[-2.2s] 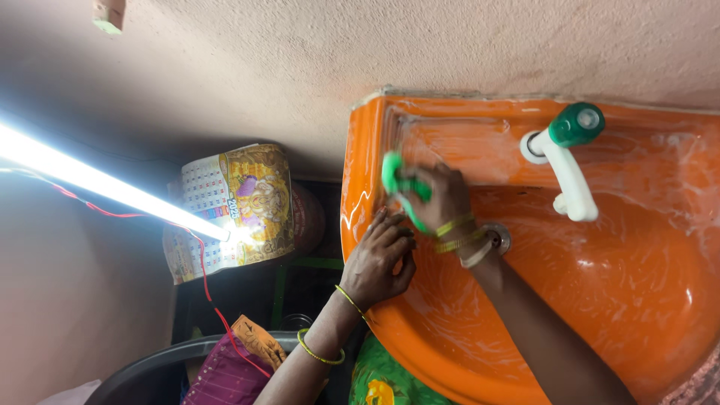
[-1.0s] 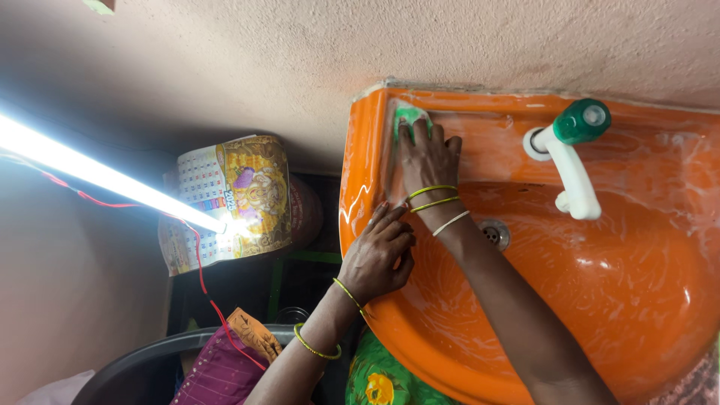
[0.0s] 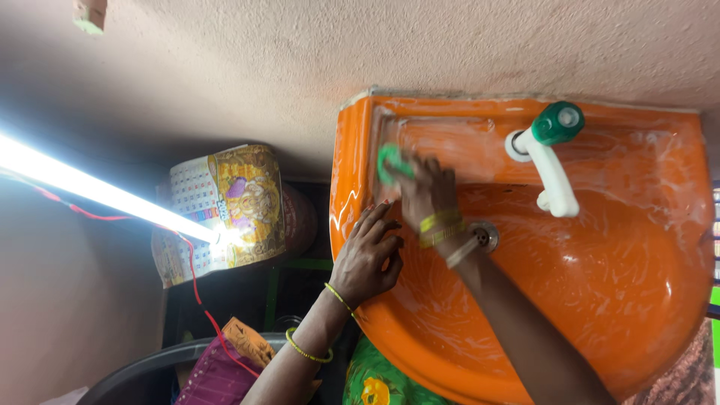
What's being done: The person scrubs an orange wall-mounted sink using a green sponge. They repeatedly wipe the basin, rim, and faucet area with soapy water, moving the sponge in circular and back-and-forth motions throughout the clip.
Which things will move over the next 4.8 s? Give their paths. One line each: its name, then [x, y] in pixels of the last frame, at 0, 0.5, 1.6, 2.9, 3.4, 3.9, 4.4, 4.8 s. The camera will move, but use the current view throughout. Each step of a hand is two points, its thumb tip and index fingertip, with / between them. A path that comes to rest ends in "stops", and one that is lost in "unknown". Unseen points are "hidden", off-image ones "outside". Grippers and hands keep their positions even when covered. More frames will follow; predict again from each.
green scrub sponge: [391, 164] [409, 175] [389, 162] [502, 175] [581, 161] [595, 169] [610, 177] [645, 182]
left hand: [394, 254]/[399, 245] [394, 257]/[402, 223] [397, 256]/[393, 248] [451, 239]/[454, 190] [502, 201]/[510, 165] [505, 196]/[508, 160] [521, 219]/[523, 168] [558, 218]/[574, 179]
right hand: [403, 176]/[385, 159] [426, 210]/[417, 174] [399, 180]/[383, 165] [506, 203]/[510, 173] [565, 186]/[574, 157] [550, 169]/[554, 151] [607, 201]/[612, 177] [622, 204]/[627, 177]

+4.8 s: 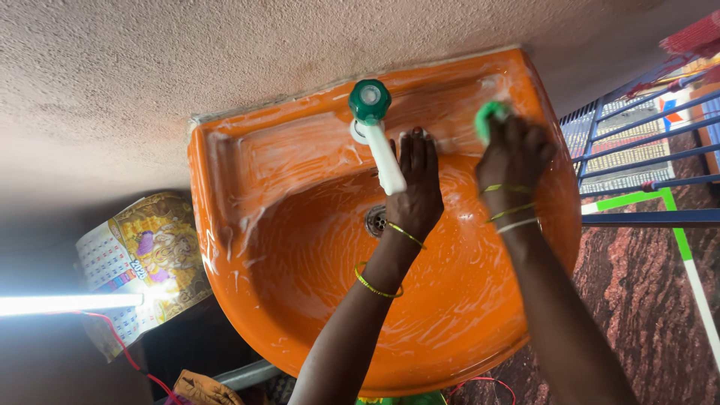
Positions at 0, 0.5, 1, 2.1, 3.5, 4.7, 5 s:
green scrub sponge: [491, 120] [478, 92] [508, 159] [474, 95] [425, 140] [308, 146] [315, 138]
left hand: [428, 181]/[426, 140] [442, 181]/[433, 129] [444, 172]/[440, 124] [399, 198]/[386, 164] [361, 192]/[354, 150] [275, 272]/[259, 230] [275, 275]/[259, 232]
right hand: [481, 148]/[475, 121] [475, 127]/[471, 102] [517, 183]/[507, 156] [476, 112]/[472, 98] [431, 166]/[427, 138] [313, 171]/[306, 137] [323, 153]/[325, 130]

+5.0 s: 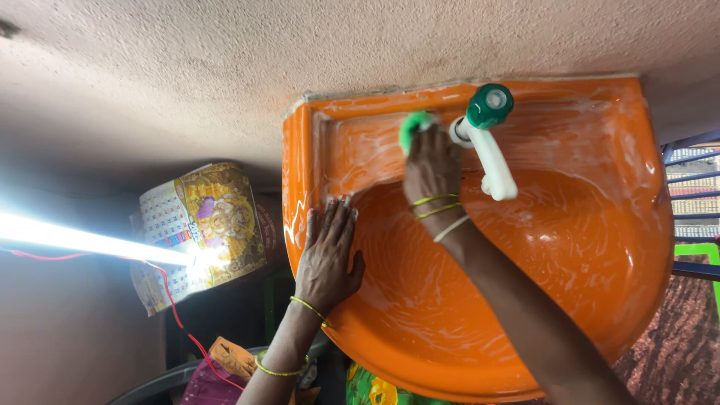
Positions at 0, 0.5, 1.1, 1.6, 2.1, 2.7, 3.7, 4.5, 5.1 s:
green scrub sponge: [416, 130] [434, 150] [341, 192] [328, 173] [324, 131] [332, 116] [333, 142] [309, 122] [312, 149]
left hand: [358, 255]/[351, 210] [350, 251]/[359, 223] [352, 250]/[355, 244] [352, 252]/[354, 249] [351, 251]/[355, 243] [351, 254]/[358, 240] [350, 254]/[354, 246] stops
right hand: [421, 147]/[428, 124] [424, 179]/[421, 144] [350, 184]/[334, 178] [333, 191]/[322, 172] [336, 151]/[311, 136] [346, 130]/[324, 118] [349, 161]/[328, 148] [318, 134]/[296, 121] [326, 157]/[309, 139]

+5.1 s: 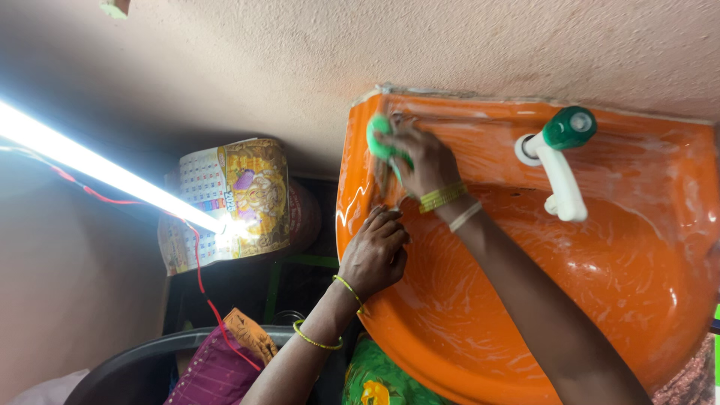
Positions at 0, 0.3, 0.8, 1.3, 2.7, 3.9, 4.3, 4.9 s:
green scrub sponge: [382, 138] [463, 156] [380, 223] [378, 193] [424, 188] [479, 342] [523, 338] [508, 343]
left hand: [400, 247]/[406, 241] [400, 247]/[406, 243] [396, 263]/[396, 255] [395, 278]/[399, 267] [400, 261]/[384, 210] [409, 287]/[423, 259] [437, 318]/[435, 288] [489, 382]/[469, 335]
right hand: [393, 149]/[382, 128] [467, 174]/[456, 156] [392, 232]/[383, 216] [398, 221]/[375, 208] [435, 201]/[435, 187] [470, 342]/[463, 326] [532, 357]/[513, 339] [532, 360]/[515, 339]

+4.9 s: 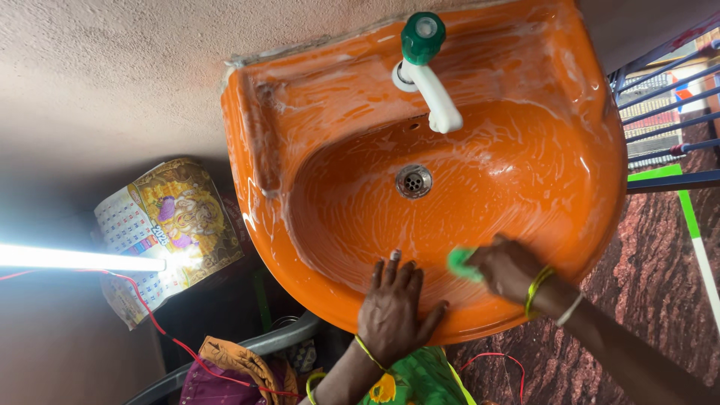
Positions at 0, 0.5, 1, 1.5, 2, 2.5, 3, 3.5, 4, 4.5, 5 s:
green scrub sponge: [465, 264] [475, 263] [514, 219] [525, 144] [552, 152] [568, 121] [566, 171] [554, 221] [468, 281] [415, 295] [454, 290]
left hand: [443, 306]/[416, 272] [478, 321]/[445, 273] [512, 318]/[485, 266] [514, 318]/[486, 266] [518, 320]/[486, 266] [516, 317]/[486, 263] [517, 314]/[488, 261] [503, 320]/[464, 264] [460, 331]/[428, 275] [421, 342]/[401, 284] [458, 320]/[426, 265]
right hand: [489, 271]/[469, 258] [501, 259]/[478, 259] [533, 223]/[514, 218] [539, 161]/[532, 159] [565, 166]/[549, 161] [582, 140]/[573, 129] [572, 187]/[562, 178] [561, 238]/[548, 219] [475, 305]/[469, 278] [415, 329]/[413, 297] [463, 305]/[457, 284]

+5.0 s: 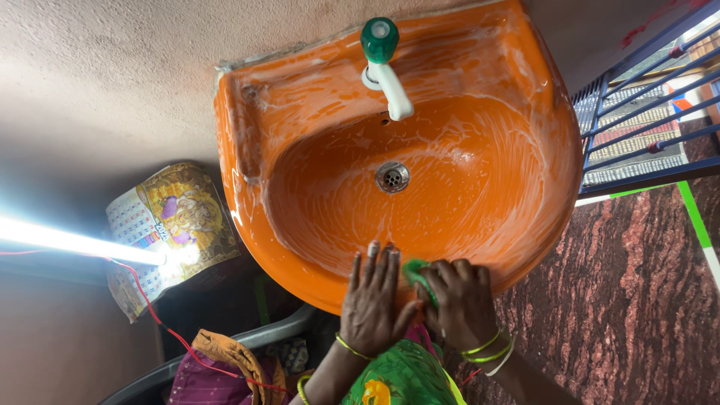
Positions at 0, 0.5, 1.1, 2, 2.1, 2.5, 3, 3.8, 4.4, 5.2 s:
green scrub sponge: [419, 275] [484, 242] [512, 212] [531, 112] [534, 126] [521, 114] [511, 204] [440, 268] [442, 245] [380, 245]
left hand: [418, 300]/[390, 250] [497, 291]/[456, 234] [520, 279]/[479, 230] [535, 271]/[492, 219] [536, 269]/[494, 216] [532, 266]/[498, 215] [502, 298]/[455, 245] [440, 299]/[412, 254] [410, 296]/[388, 273] [345, 280]/[336, 279]
right hand: [426, 289]/[421, 269] [493, 241]/[487, 228] [522, 219]/[511, 214] [551, 123]/[535, 119] [550, 139]/[533, 135] [545, 131]/[524, 121] [520, 206]/[511, 203] [452, 278]/[453, 268] [460, 243]/[438, 236] [379, 233]/[374, 230]

